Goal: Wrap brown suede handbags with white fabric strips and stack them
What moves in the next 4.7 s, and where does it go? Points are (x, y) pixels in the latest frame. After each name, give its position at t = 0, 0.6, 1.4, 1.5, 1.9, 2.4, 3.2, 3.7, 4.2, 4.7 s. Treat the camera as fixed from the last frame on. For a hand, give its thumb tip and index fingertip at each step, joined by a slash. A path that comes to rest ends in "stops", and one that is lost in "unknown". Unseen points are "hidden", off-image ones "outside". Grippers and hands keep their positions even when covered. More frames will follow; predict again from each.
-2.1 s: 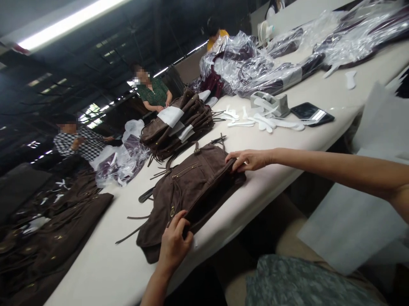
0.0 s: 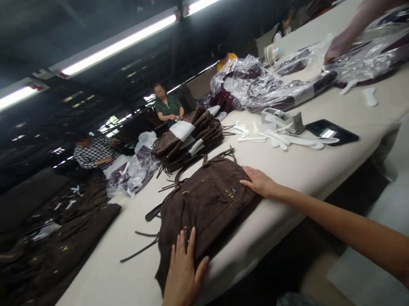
brown suede handbag: (201, 208) (198, 211) (226, 203) (228, 207) (211, 208) (220, 201) (219, 208) (223, 203) (232, 194) (226, 198)
left hand: (199, 254)/(191, 230) (199, 233)/(197, 209) (246, 233)/(257, 234) (250, 233)/(258, 236) (231, 217)/(231, 217) (188, 243)/(178, 226) (196, 255)/(200, 239) (188, 272)/(187, 279) (178, 258)/(170, 251) (180, 276)/(191, 254)
right hand: (242, 181)/(242, 168) (231, 161)/(233, 147) (176, 276)/(171, 269) (176, 294)/(168, 272) (222, 208)/(217, 199) (236, 201)/(230, 195) (265, 182)/(254, 180) (257, 190)/(243, 173) (215, 223)/(207, 220) (223, 225)/(213, 231)

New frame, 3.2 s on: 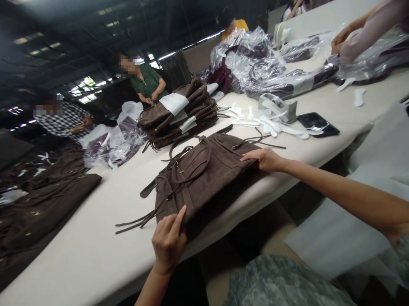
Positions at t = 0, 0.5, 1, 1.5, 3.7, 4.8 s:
brown suede handbag: (204, 183) (210, 178) (219, 171) (213, 174) (201, 184) (195, 189)
left hand: (179, 221)/(184, 208) (171, 235)/(169, 240) (161, 223)/(154, 217) (162, 238)/(174, 220) (157, 220)/(166, 216) (200, 217)/(204, 202)
right hand: (251, 164)/(241, 162) (243, 169)/(232, 152) (200, 195)/(193, 192) (207, 198)/(197, 202) (245, 153)/(248, 162) (232, 154)/(246, 148)

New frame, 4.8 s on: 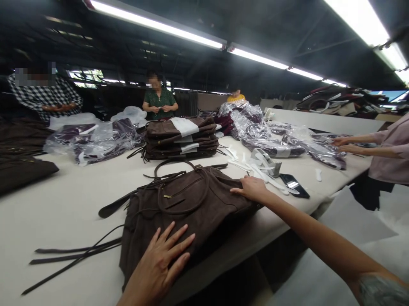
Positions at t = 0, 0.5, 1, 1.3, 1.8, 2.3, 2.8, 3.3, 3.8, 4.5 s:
brown suede handbag: (185, 217) (185, 216) (201, 210) (200, 206) (200, 206) (195, 208) (197, 208) (200, 206) stops
left hand: (184, 255)/(194, 235) (183, 261)/(192, 239) (141, 235)/(126, 224) (146, 221)/(134, 221) (138, 206)/(136, 209) (136, 209)/(128, 203) (151, 201)/(144, 192) (154, 199)/(155, 190) (172, 233)/(178, 217) (172, 246)/(185, 224)
right hand: (230, 189)/(241, 187) (235, 182)/(232, 187) (231, 183)/(228, 177) (225, 179)/(228, 180) unknown

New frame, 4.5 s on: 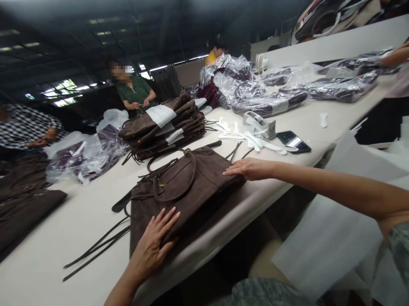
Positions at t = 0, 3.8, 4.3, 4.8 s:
brown suede handbag: (184, 197) (209, 161) (209, 161) (171, 197)

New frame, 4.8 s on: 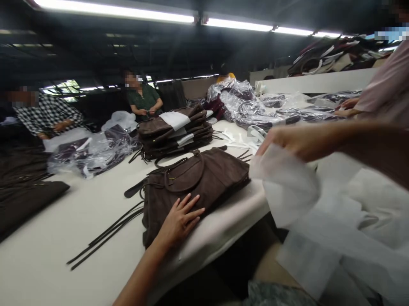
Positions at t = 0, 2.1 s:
brown suede handbag: (192, 189) (207, 186)
left hand: (198, 218)/(206, 210) (201, 205)/(212, 188)

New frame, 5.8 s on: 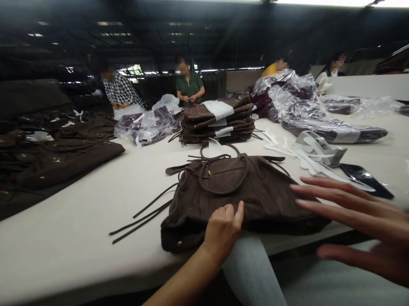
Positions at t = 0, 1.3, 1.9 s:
brown suede handbag: (240, 200) (235, 196) (228, 195)
white fabric strip: (251, 268) (251, 268) (241, 236)
left hand: (232, 214)/(241, 202) (217, 225)/(240, 219) (227, 229)/(235, 217)
right hand: (303, 237)/(287, 198) (243, 162)/(238, 157) (221, 144)/(223, 147)

